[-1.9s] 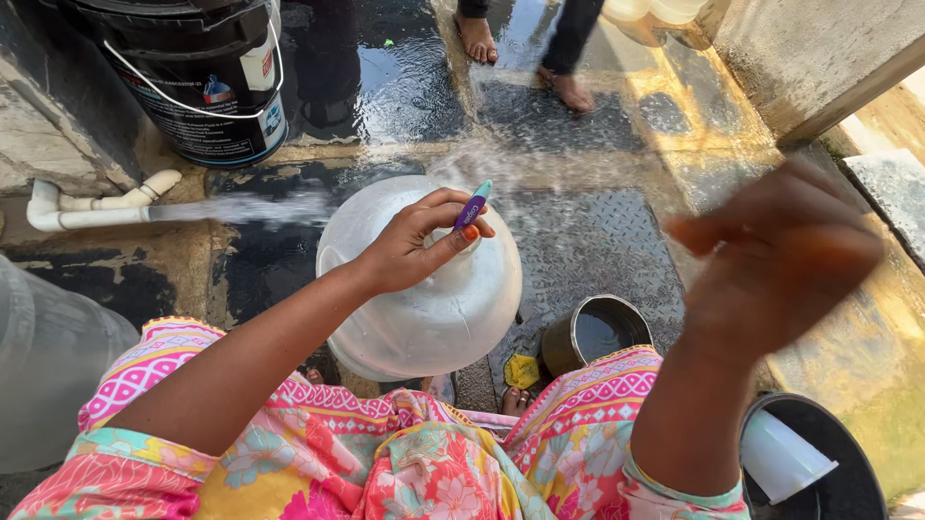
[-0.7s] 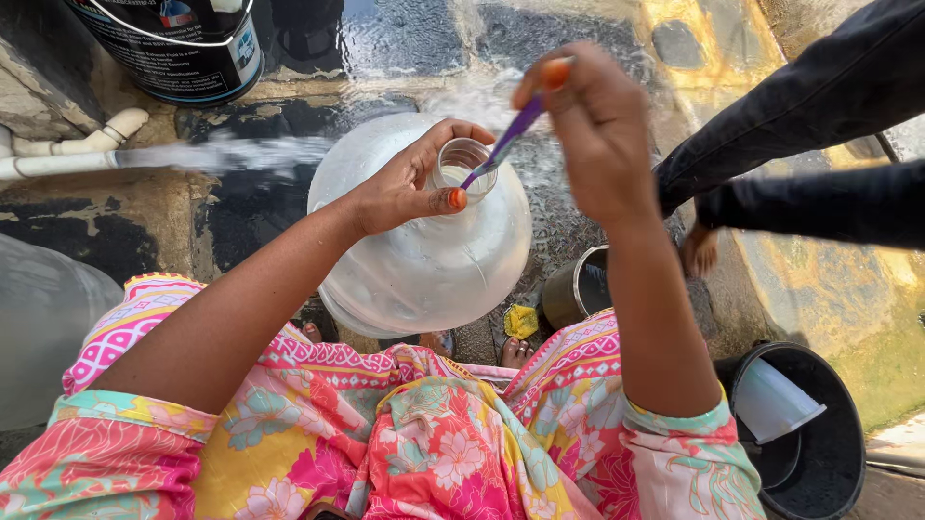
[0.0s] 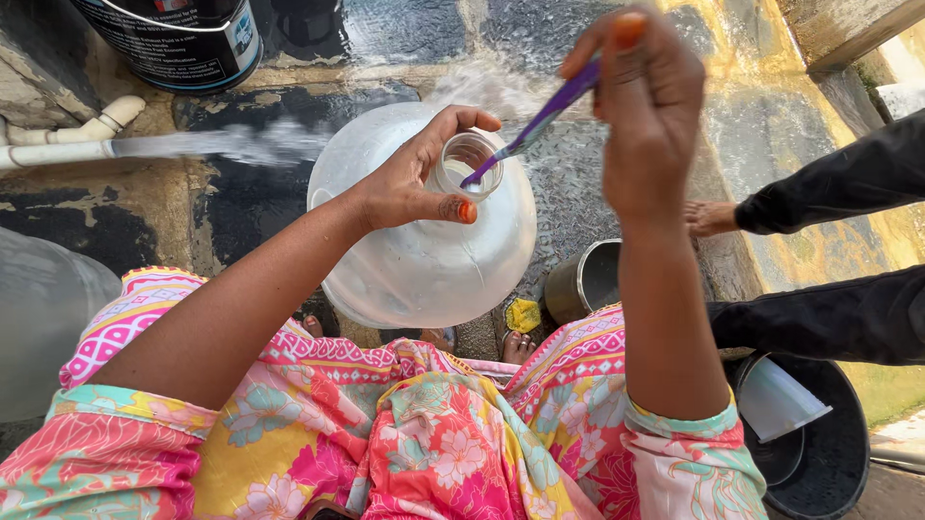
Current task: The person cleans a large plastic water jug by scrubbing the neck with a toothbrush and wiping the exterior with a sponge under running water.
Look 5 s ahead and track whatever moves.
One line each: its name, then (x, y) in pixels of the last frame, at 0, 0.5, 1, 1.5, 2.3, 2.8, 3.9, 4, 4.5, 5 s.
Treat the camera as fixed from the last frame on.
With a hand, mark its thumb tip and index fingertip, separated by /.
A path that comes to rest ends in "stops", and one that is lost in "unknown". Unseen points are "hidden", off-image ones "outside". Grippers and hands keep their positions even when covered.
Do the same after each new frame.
large translucent plastic water jug: (422, 217) (418, 216) (429, 195) (432, 193) (423, 201) (404, 206) (406, 214) (411, 212) (410, 204) (406, 203)
purple toothbrush: (535, 126) (488, 145) (476, 157) (480, 156) (534, 135) (478, 168) (478, 192) (486, 190) (519, 147) (504, 156)
left hand: (475, 221)/(494, 126) (494, 184)/(457, 116) (482, 215)/(498, 130) (495, 217)/(492, 136) (484, 218)/(486, 140) (462, 232)/(485, 152) (463, 254)/(498, 181) (464, 249)/(498, 170) (465, 235)/(489, 159) (463, 232)/(484, 153)
right hand: (601, 38)/(560, 80) (525, 76)/(510, 107) (503, 91)/(504, 120) (509, 94)/(502, 117) (588, 57)/(560, 85) (515, 107)/(504, 136) (490, 152)/(495, 163) (494, 149)/(498, 160) (592, 70)/(559, 101) (557, 93)/(536, 115)

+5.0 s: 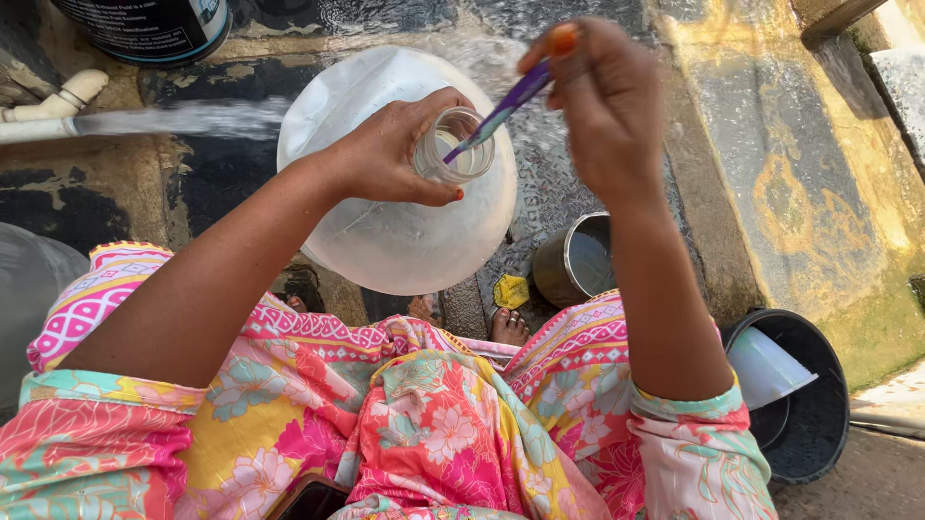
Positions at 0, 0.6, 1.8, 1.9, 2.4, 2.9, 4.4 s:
large translucent plastic water jug: (396, 172) (400, 148) (413, 170) (406, 168) (401, 170) (406, 174) (420, 172)
purple toothbrush: (497, 117) (468, 112) (493, 107) (475, 114) (504, 110) (545, 103) (522, 119)
left hand: (455, 202)/(476, 120) (461, 156)/(440, 77) (457, 200)/(462, 124) (459, 203)/(463, 126) (459, 201)/(463, 120) (463, 209)/(468, 131) (461, 200)/(475, 109)
right hand: (552, 47)/(530, 73) (497, 79)/(475, 91) (547, 41)/(518, 62) (515, 63)/(496, 83) (578, 49)/(551, 73) (629, 23)/(588, 55) (577, 57)/(551, 83)

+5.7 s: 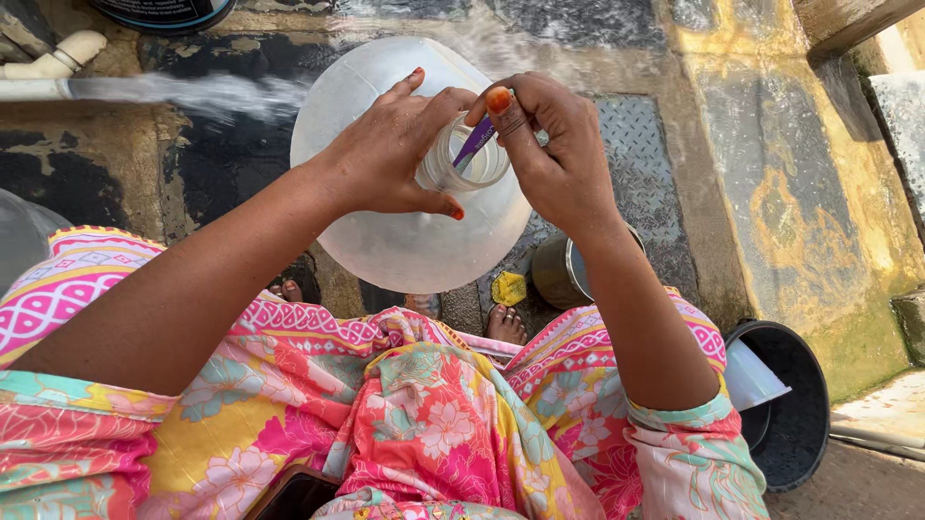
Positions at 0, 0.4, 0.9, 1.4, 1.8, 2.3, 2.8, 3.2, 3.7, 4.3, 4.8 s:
purple toothbrush: (471, 146) (471, 147) (471, 143) (599, 114) (525, 123) (484, 144) (559, 116) (475, 141) (472, 138) (516, 120) (543, 126)
left hand: (458, 221)/(481, 108) (442, 216)/(473, 112) (457, 217)/(469, 116) (460, 210)/(469, 113) (463, 206)/(473, 116) (464, 201)/(468, 103) (445, 211)/(483, 125) (460, 209)/(471, 107) (451, 199)/(468, 106) stops
right hand: (489, 98)/(481, 118) (489, 101)/(478, 121) (490, 100)/(481, 122) (736, 11)/(668, 47) (586, 54)/(562, 81) (504, 95)/(494, 113) (644, 30)/(594, 69) (501, 108)/(489, 114) (495, 99)/(481, 112) (599, 51)/(562, 81) (624, 53)/(590, 77)

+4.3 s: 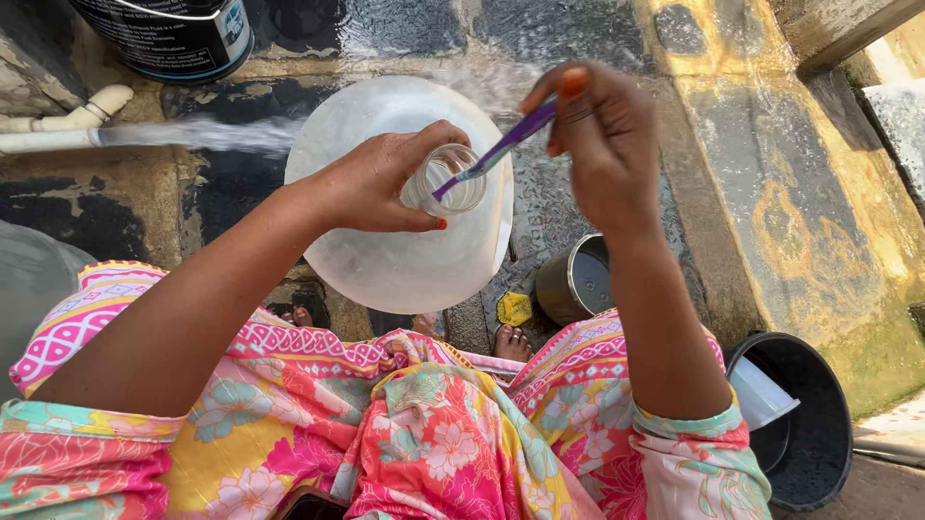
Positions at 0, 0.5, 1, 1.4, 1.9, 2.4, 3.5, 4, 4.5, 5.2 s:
large translucent plastic water jug: (399, 195) (402, 196) (398, 196) (401, 197) (401, 197) (395, 204) (400, 190) (397, 203) (400, 206) (387, 214)
purple toothbrush: (500, 149) (521, 155) (465, 174) (463, 178) (460, 179) (451, 193) (531, 158) (510, 165) (513, 168) (521, 169)
left hand: (441, 230)/(468, 145) (443, 228)/(470, 145) (457, 229)/(462, 154) (462, 234)/(463, 162) (452, 196)/(462, 154) (444, 144)/(448, 165) (441, 212)/(459, 127) (439, 238)/(457, 159) (445, 243)/(464, 166) (440, 241)/(455, 161)
right hand: (571, 84)/(541, 111) (589, 87)/(561, 109) (488, 131)/(479, 144) (481, 137)/(474, 150) (476, 138)/(471, 149) (471, 144)/(468, 156) (591, 107)/(568, 132) (569, 97)/(542, 128) (569, 103)/(546, 125) (584, 113)/(560, 135)

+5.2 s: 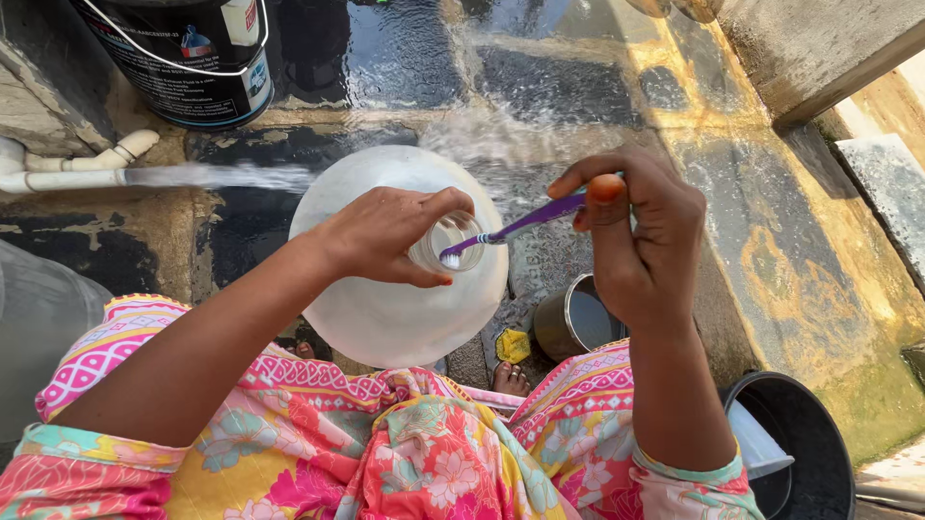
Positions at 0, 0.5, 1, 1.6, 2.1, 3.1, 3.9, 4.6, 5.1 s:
large translucent plastic water jug: (399, 256) (405, 240) (393, 258) (384, 249) (383, 247) (399, 240) (398, 238) (415, 246) (414, 237)
purple toothbrush: (526, 221) (535, 202) (506, 226) (521, 209) (500, 212) (488, 215) (471, 213) (478, 237) (469, 225)
left hand: (448, 282)/(464, 208) (465, 258)/(450, 178) (436, 284)/(465, 211) (454, 266)/(456, 200) (439, 272)/(454, 198) (450, 265)/(465, 188) (456, 262)/(469, 190) (439, 291)/(474, 206) (444, 286)/(466, 179)
right hand: (582, 175)/(561, 193) (600, 156)/(573, 176) (566, 177)/(542, 192) (585, 166)/(559, 183) (553, 167)/(530, 185) (537, 172)/(519, 186) (511, 169)/(492, 188) (486, 208)/(487, 208) (491, 174)/(483, 190)

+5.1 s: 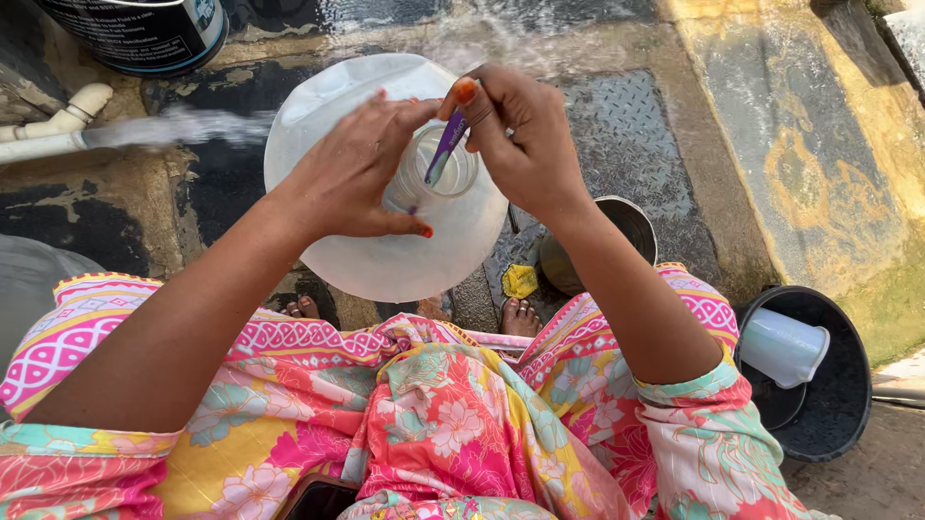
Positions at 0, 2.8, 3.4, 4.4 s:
large translucent plastic water jug: (386, 178) (407, 149) hidden (374, 177)
yellow sponge: (519, 280) (500, 276) (504, 237) (411, 231)
left hand: (426, 229)/(436, 104) (409, 147)/(386, 90) unknown
right hand: (459, 90)/(454, 114) (511, 290)/(510, 274) (520, 232)/(502, 228) (399, 260)/(412, 237)

